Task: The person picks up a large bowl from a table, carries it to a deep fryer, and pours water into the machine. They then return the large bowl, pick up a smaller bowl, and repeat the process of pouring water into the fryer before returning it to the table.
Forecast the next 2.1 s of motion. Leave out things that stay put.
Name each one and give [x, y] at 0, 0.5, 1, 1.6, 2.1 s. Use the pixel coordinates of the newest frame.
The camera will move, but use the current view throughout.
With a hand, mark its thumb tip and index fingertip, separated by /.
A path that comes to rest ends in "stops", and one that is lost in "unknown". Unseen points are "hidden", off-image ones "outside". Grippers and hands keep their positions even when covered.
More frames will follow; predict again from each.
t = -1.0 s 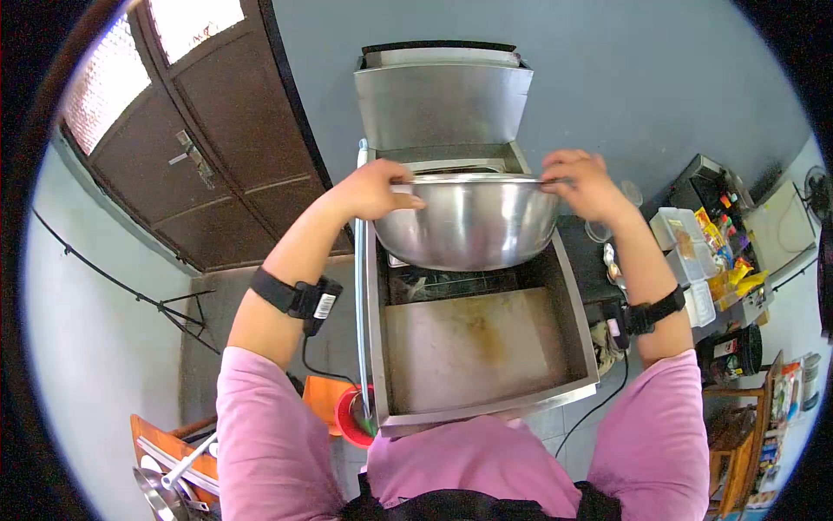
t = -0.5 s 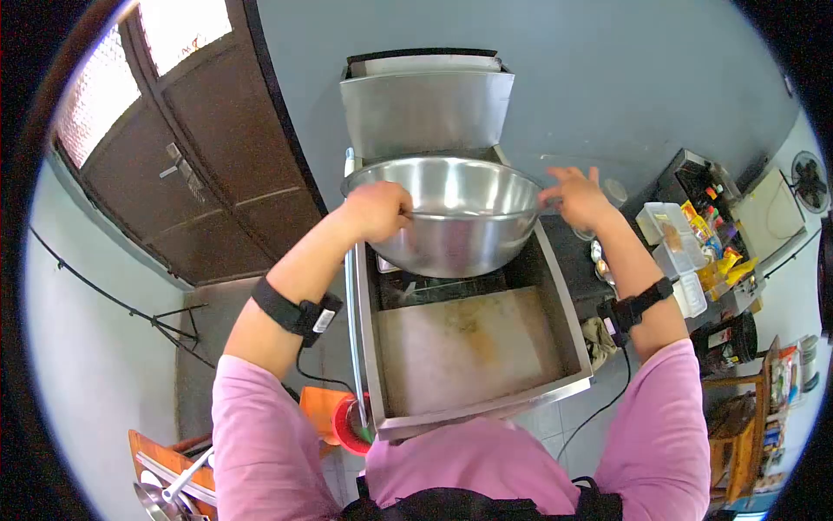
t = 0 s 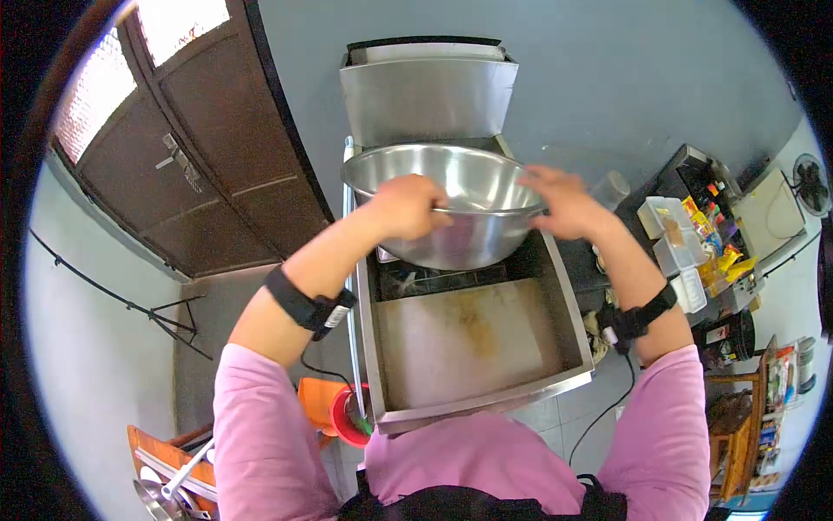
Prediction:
large stainless steel bowl: [449, 206] [448, 208] [442, 199] [450, 220] [483, 124]
left hand: [441, 223]/[438, 207] [425, 255]/[420, 232] [413, 246]/[415, 214] [391, 212]/[355, 149] [319, 195]/[272, 172]
right hand: [543, 213]/[534, 196] [517, 242]/[495, 234] [517, 239]/[498, 201] [495, 235]/[508, 232] [611, 101]/[604, 118]

